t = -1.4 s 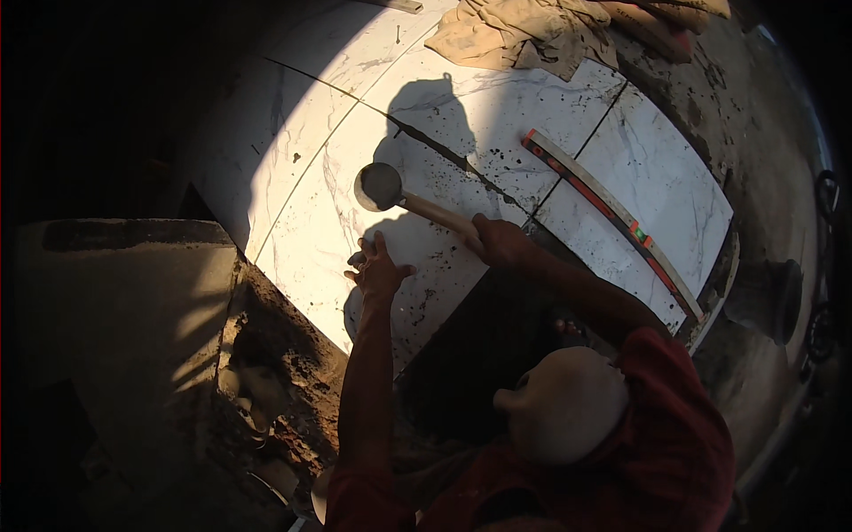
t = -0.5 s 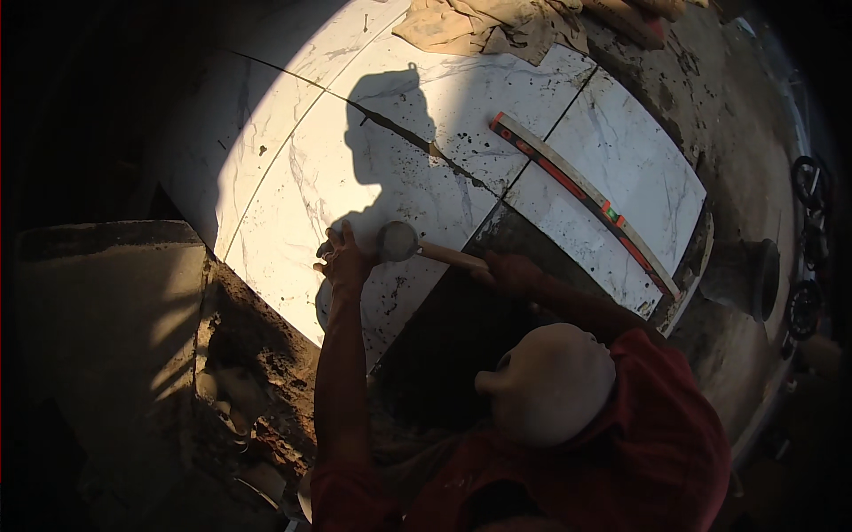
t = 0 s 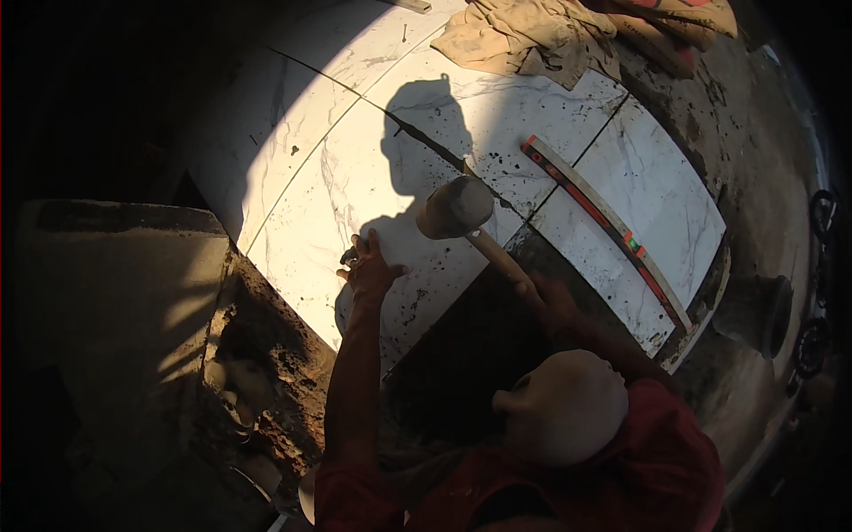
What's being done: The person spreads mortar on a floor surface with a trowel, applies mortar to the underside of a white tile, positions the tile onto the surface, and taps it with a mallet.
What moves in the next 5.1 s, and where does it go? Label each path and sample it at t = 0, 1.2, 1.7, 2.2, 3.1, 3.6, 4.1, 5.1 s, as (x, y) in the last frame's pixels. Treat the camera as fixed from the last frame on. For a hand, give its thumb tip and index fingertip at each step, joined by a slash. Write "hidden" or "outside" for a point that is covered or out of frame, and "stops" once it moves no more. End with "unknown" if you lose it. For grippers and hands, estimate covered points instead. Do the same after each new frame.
rubber mallet with wooden handle: (465, 221) (650, 153) stops
left hand: (406, 272)/(370, 230) (410, 273)/(375, 232) (368, 271)/(337, 233) (351, 241)/(337, 232) (349, 259)/(332, 236) (338, 254)/(341, 240) (327, 211)/(356, 193) (364, 275)/(333, 235)
right hand: (523, 282)/(528, 286) (537, 225)/(533, 197) (452, 248)/(423, 204) (458, 246)/(424, 202) (437, 239)/(429, 220) (409, 237)/(408, 234) (316, 238)/(306, 205) (520, 382)/(511, 363)

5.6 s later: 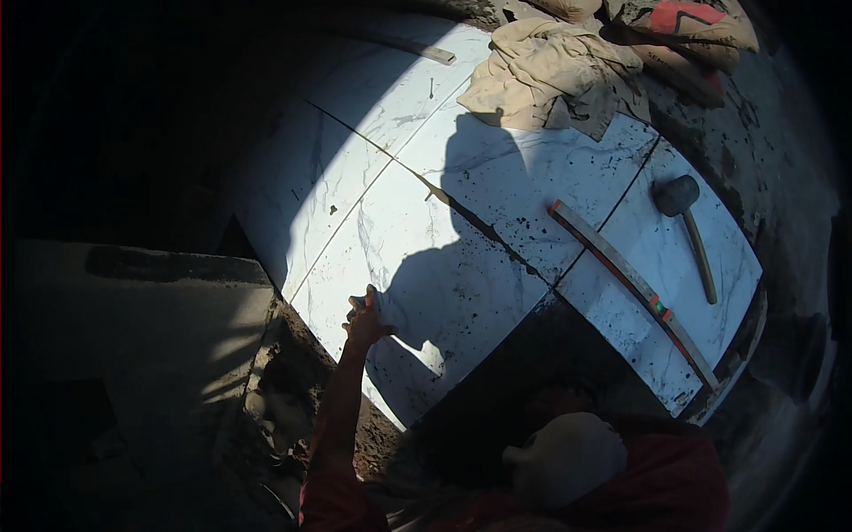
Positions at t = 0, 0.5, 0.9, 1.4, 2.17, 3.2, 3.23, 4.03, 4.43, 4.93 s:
left hand: (397, 333)/(368, 285) (396, 333)/(370, 283) (394, 335)/(366, 285) (384, 276)/(362, 264) (377, 287)/(361, 273) (378, 279)/(357, 267) (379, 279)/(357, 267) (379, 276)/(360, 266) (380, 276)/(359, 265) (393, 351)/(382, 311)
right hand: (535, 449)/(533, 431) (536, 436)/(538, 421) (523, 459)/(541, 440) (502, 386)/(488, 359) (361, 232)/(363, 192) (465, 317)/(463, 285) (465, 313)/(464, 282) (485, 317)/(483, 288) (517, 372)/(511, 353) (700, 234)/(714, 218)

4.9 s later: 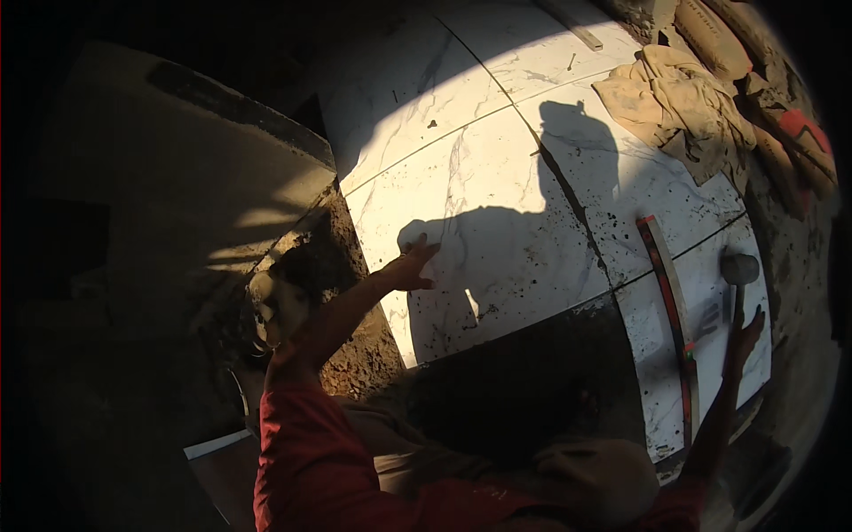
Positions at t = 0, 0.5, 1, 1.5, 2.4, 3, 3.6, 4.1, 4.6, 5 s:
rubber mallet with wooden handle: (740, 277) (754, 269) (732, 335) (554, 372) (526, 426) (520, 434) (498, 437) (513, 408) (467, 389) (359, 335)
left hand: (428, 289)/(433, 246) (431, 329)/(440, 293) (444, 324)/(435, 295) (402, 349)/(395, 338) (406, 342)/(399, 331) (402, 341)/(399, 329) (402, 340)/(397, 329) (398, 341)/(396, 330) (403, 349)/(402, 338) (410, 360)/(407, 350)
right hand: (739, 309)/(756, 302) (742, 294)/(749, 296) (740, 300)/(745, 281) (591, 373)/(589, 358) (561, 424)/(563, 413) (551, 433)/(552, 419) (531, 429)/(529, 420) (542, 404)/(531, 388) (499, 397)/(499, 384) (395, 340)/(385, 324)

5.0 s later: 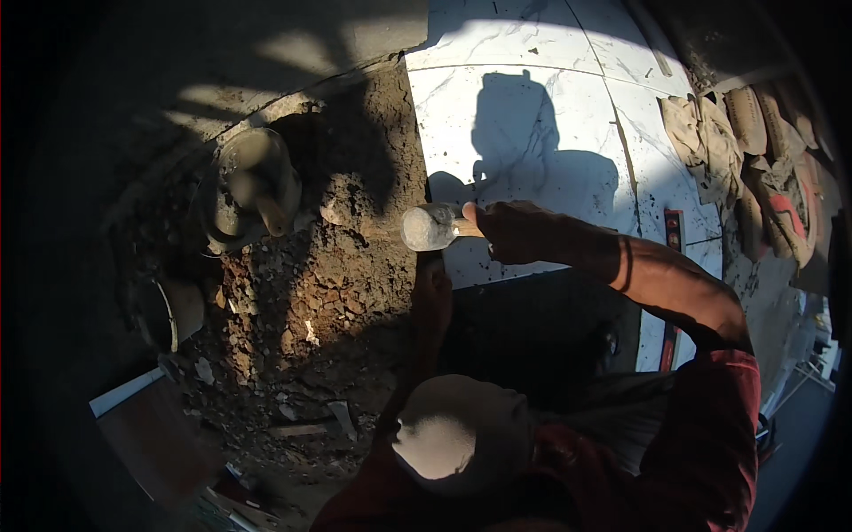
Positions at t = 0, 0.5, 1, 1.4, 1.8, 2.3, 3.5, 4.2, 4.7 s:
rubber mallet with wooden handle: (443, 227) (371, 295) (337, 299) (332, 303) (379, 287) (313, 313) (371, 289) (368, 291) (653, 267)
left hand: (447, 277)/(440, 264) (464, 303)/(461, 296) (467, 304)/(465, 297) (467, 305)/(467, 300) (466, 304)/(464, 299) (465, 303)/(463, 297) (463, 302)/(460, 292) (459, 300)/(456, 292) (445, 303)/(440, 292)
right hand: (494, 244)/(475, 221) (429, 279)/(422, 280) (421, 276)/(417, 278) (414, 277)/(402, 279) (426, 273)/(419, 274) (397, 281)/(388, 281) (420, 271)/(421, 269) (433, 267)/(425, 267) (632, 308)/(630, 291)

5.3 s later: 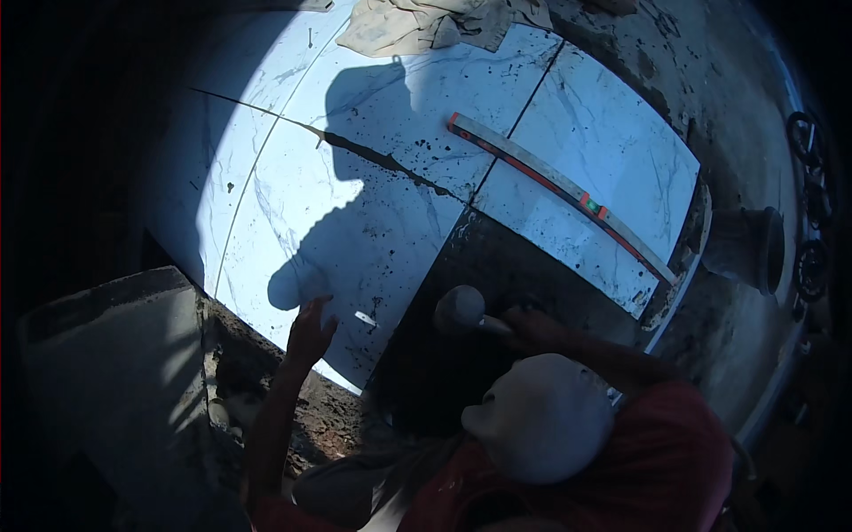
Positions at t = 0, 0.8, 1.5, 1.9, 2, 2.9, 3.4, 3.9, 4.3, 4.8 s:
rubber mallet with wooden handle: (470, 315) (431, 245) (394, 230) (394, 230) (420, 219) (370, 250) (344, 269) (354, 277) (330, 231) (315, 236)
left hand: (338, 320)/(331, 298) (411, 223)/(404, 204) (524, 265)/(515, 235) (417, 220)/(412, 207) (388, 217)/(383, 204) (392, 244)/(363, 221) (322, 288)/(288, 257) (330, 302)/(292, 255) (327, 294)/(294, 250) (322, 281)/(295, 252)
right hand: (509, 340)/(505, 323) (449, 260)/(443, 237) (590, 284)/(594, 273) (435, 303)/(426, 279) (420, 290)/(413, 268) (430, 290)/(427, 277) (422, 294)/(419, 273) (430, 273)/(438, 256) (398, 226)/(395, 207) (375, 230)/(379, 210)

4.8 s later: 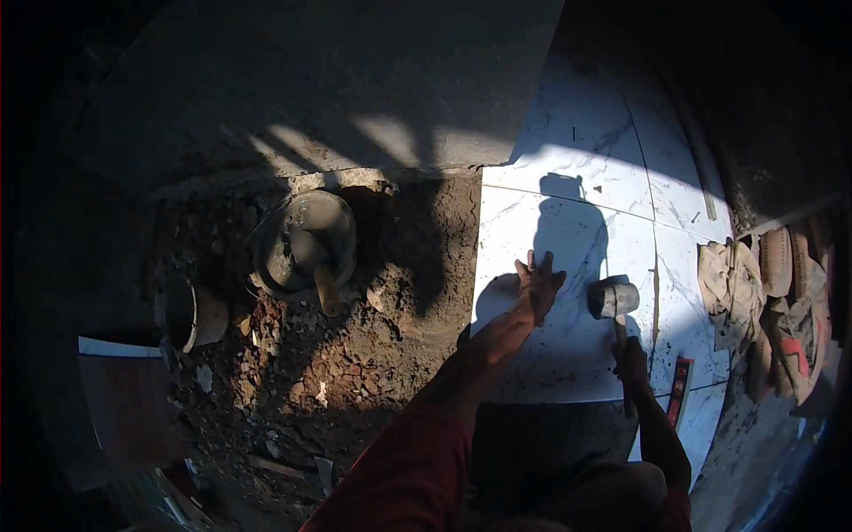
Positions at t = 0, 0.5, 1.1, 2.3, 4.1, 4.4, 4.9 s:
rubber mallet with wooden handle: (616, 307) (467, 199) (442, 222) (388, 206) (612, 277) (661, 364) (664, 342)
left hand: (542, 307)/(562, 272) (549, 281)/(553, 268) (564, 281)/(566, 267) (560, 282)/(564, 268) (537, 309)/(557, 272) (512, 315)/(545, 265) (497, 304)/(531, 263)
right hand: (614, 345)/(625, 340) (497, 253)/(482, 227) (471, 263)/(461, 248) (431, 238)/(438, 238) (597, 330)/(595, 298) (603, 410)/(612, 385) (581, 367)/(584, 343)

